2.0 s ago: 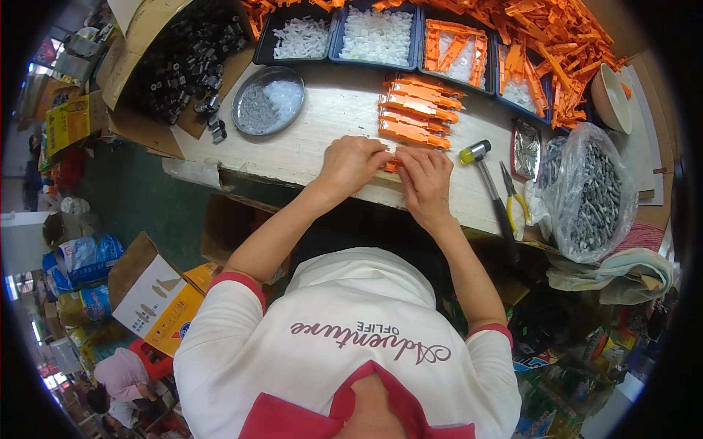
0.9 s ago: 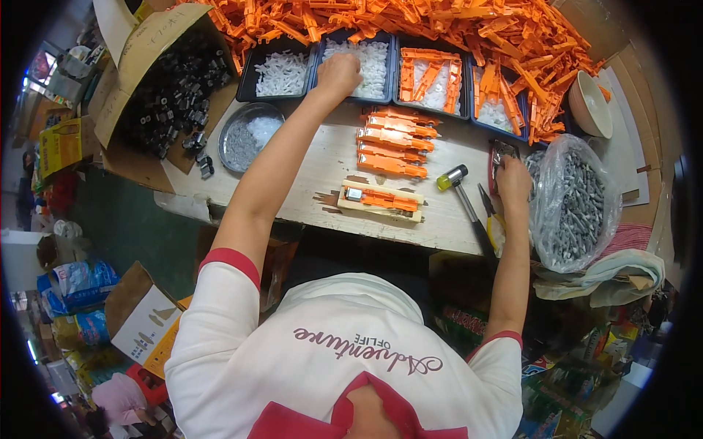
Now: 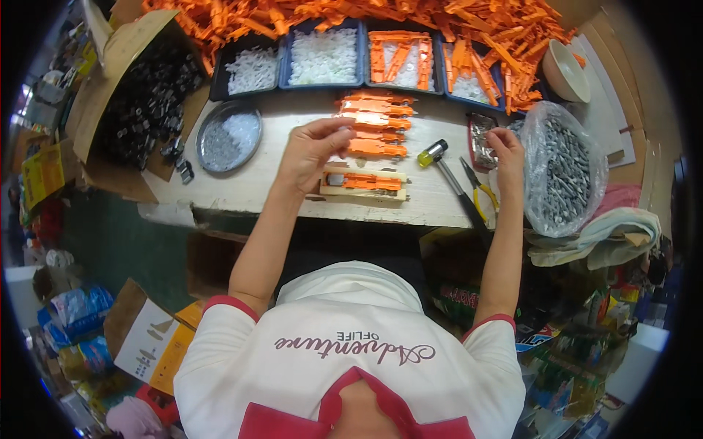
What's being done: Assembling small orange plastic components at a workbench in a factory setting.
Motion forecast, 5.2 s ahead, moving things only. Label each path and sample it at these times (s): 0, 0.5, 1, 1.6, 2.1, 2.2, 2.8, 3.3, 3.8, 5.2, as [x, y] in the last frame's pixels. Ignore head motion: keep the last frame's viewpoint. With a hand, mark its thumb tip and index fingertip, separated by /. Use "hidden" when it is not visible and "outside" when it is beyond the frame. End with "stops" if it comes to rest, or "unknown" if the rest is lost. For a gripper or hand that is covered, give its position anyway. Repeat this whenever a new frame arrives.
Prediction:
small white plastic piece: [351, 132] [354, 185] [357, 190] [348, 175] [344, 168] [345, 169] hidden hidden hidden hidden
left hand: [348, 133]/[352, 121] [356, 191]/[360, 168] [358, 198]/[362, 167] [349, 182]/[354, 168] [339, 171]/[342, 161] [341, 173]/[344, 163] [350, 175]/[344, 169] [442, 89]/[445, 89] [455, 98]/[456, 97] [396, 83]/[397, 86]
right hand: [490, 133]/[489, 130] [371, 182]/[373, 180] [365, 186]/[366, 183] [355, 177]/[356, 172] [361, 177]/[358, 173] [361, 176]/[358, 172] [413, 159]/[415, 158] [447, 168]/[449, 168] [457, 173]/[458, 172] [445, 167]/[447, 166]

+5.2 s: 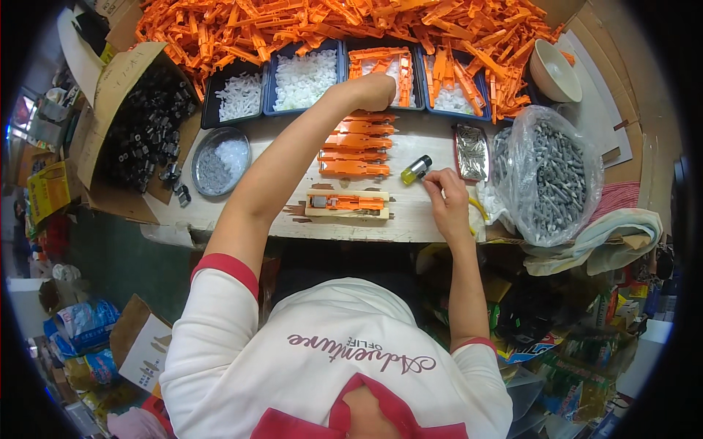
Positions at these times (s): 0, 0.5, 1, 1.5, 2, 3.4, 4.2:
small white plastic gear: hidden [391, 85] [370, 188] [359, 198] [345, 192] hidden hidden
left hand: [378, 101]/[379, 104] [388, 91]/[388, 89] [367, 192]/[374, 180] [357, 203]/[364, 190] [340, 199]/[340, 196] [342, 197]/[343, 191] [447, 102]/[451, 103]
right hand: [428, 183]/[430, 182] [425, 174]/[426, 172] [381, 177]/[382, 178] [364, 184]/[368, 187] [353, 193]/[352, 188] [410, 177]/[407, 170] [466, 155]/[467, 151]

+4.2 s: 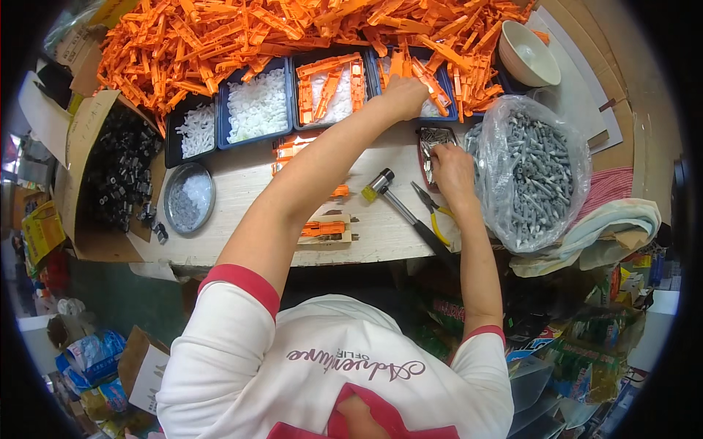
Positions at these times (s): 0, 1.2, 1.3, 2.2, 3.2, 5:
small white plastic gear: hidden [328, 233] [325, 238] [321, 242] [303, 229] hidden
left hand: [411, 105]/[415, 105] [324, 236]/[336, 226] [323, 240]/[334, 230] [316, 248]/[319, 235] [299, 232]/[296, 226] [310, 234]/[315, 227]
right hand: [437, 159]/[438, 155] [345, 223]/[334, 221] [344, 227]/[329, 227] [335, 236]/[328, 234] [328, 233]/[323, 229] [333, 225]/[332, 222]

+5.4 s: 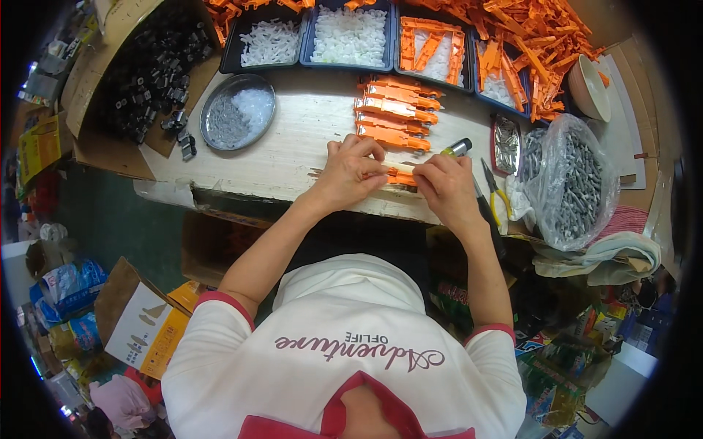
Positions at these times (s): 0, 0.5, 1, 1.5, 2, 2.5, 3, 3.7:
grey plastic cylinder piece: hidden hidden hidden hidden hidden hidden [583, 196] [391, 166]
thin white plastic lever: hidden hidden hidden [271, 34] [243, 61] hidden hidden [292, 129]
left hand: [380, 182]/[385, 174] [380, 177]/[382, 175] [279, 51]/[272, 44] [273, 36]/[270, 30] [245, 67]/[246, 60] [241, 138]/[242, 129] [241, 132]/[243, 126] [284, 133]/[287, 125]
right hand: [419, 178]/[420, 174] [559, 174]/[561, 168] [562, 197]/[565, 189] [564, 201]/[568, 195] [569, 199]/[572, 194] [581, 197]/[587, 188] [578, 195]/[586, 186] [399, 177]/[401, 166]

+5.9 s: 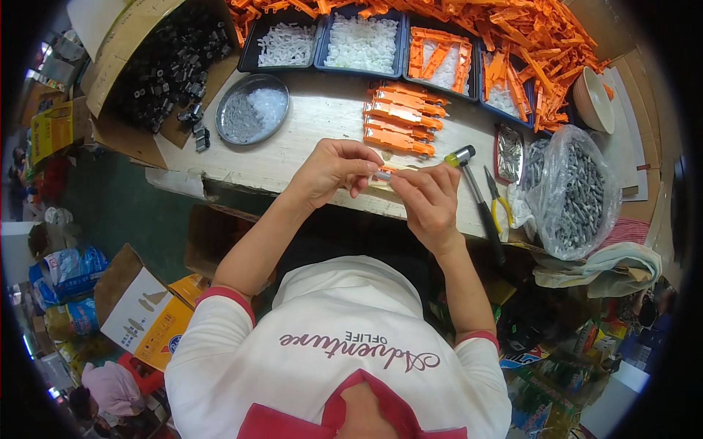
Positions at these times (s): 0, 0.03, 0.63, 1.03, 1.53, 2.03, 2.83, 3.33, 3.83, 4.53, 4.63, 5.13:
orange plastic housing cover: [439, 36] [439, 36] [439, 36] [439, 36] [439, 36] [439, 36] [439, 36] [439, 36] [436, 37] [414, 152] [393, 168] [389, 174]
grey plastic cylinder piece: [386, 176] [385, 177] [424, 178] [417, 175] [415, 177] [406, 179] [412, 188] [412, 188] [412, 188] hidden hidden hidden
thin white plastic lever: [376, 169] [376, 170] [389, 172] [391, 173] [393, 173] [393, 176] hidden hidden hidden hidden hidden hidden
left hand: [375, 167]/[379, 164] [376, 167]/[380, 164] [388, 180]/[389, 166] [389, 180]/[389, 164] [387, 181]/[388, 176] [386, 180]/[389, 178] [381, 183]/[391, 181] [382, 184]/[390, 181] [382, 187]/[392, 182] [368, 182]/[367, 145] [363, 182]/[360, 147] [355, 176]/[360, 143]
right hand: [407, 192]/[399, 180] [407, 191]/[400, 180] [428, 186]/[430, 174] [417, 182]/[420, 171] [422, 184]/[420, 174] [434, 192]/[418, 181] [452, 106]/[453, 101] [454, 65]/[469, 66] [438, 42]/[431, 29] [412, 163]/[417, 141] [393, 179]/[394, 158] [371, 177]/[367, 161]

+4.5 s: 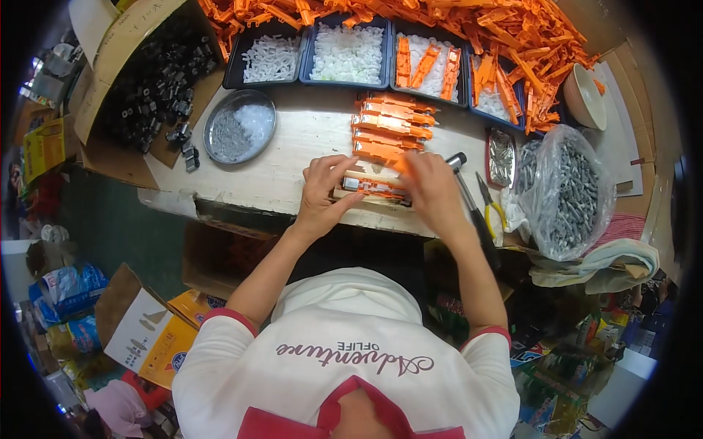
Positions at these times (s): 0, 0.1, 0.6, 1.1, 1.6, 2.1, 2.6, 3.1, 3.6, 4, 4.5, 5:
small mallet with yellow and black head: [471, 203] [471, 203] [471, 203] [471, 204] [449, 222] [446, 225] [438, 221] [419, 204] [408, 190] [415, 196] [471, 202] [469, 201]
orange plastic housing base: [376, 189] [376, 189] hidden hidden hidden hidden hidden hidden hidden hidden [392, 163] [395, 160]
orange plastic housing cover: [404, 165] [384, 181] [380, 187] [379, 185] [379, 185] [379, 185] [379, 185] [379, 185] [379, 185] [379, 185] [393, 157] [395, 160]
left hand: [360, 198]/[356, 161] [354, 198]/[350, 162] [346, 191]/[350, 159] [341, 194]/[375, 185] [344, 190]/[384, 191] [346, 189]/[382, 194] [351, 183]/[374, 163] [351, 186]/[364, 164] [379, 227]/[398, 212] [376, 224]/[390, 211] [369, 169]/[387, 158] [378, 151]/[388, 142]
right hand: [403, 177]/[407, 154] [385, 193]/[384, 173] [362, 192]/[358, 177] [453, 180]/[461, 162] [434, 208]/[434, 194] [424, 205]/[425, 195] [416, 200]/[418, 191] [396, 179]/[401, 176] [391, 169]/[388, 156] [393, 175]/[387, 164] [468, 184]/[468, 167] [449, 62]/[456, 53]

